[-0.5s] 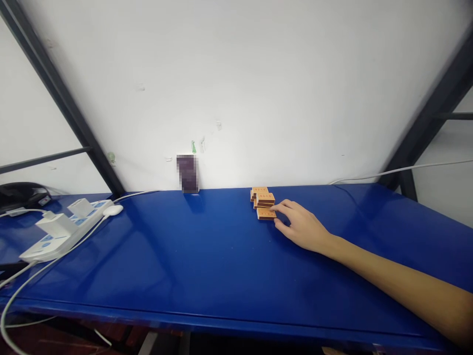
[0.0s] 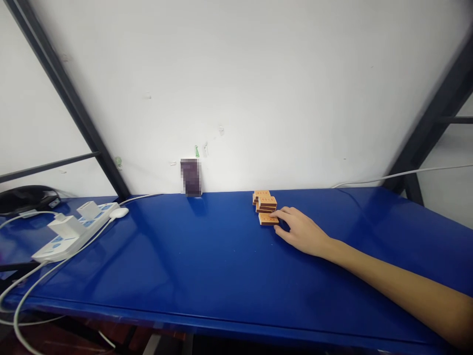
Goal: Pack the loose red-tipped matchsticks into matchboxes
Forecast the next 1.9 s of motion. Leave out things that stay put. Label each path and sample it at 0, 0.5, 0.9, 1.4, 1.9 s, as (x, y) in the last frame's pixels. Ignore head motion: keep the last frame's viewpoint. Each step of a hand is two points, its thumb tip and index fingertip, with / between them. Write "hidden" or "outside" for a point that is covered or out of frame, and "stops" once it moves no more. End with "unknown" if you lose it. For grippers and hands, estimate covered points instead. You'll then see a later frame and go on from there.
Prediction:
orange matchbox: (268, 219) (264, 224) (259, 226) (249, 225) (252, 228)
right hand: (276, 225)/(270, 218) (271, 230)/(264, 224) (267, 230)/(261, 226) (259, 233)/(253, 224) (253, 234)/(252, 229)

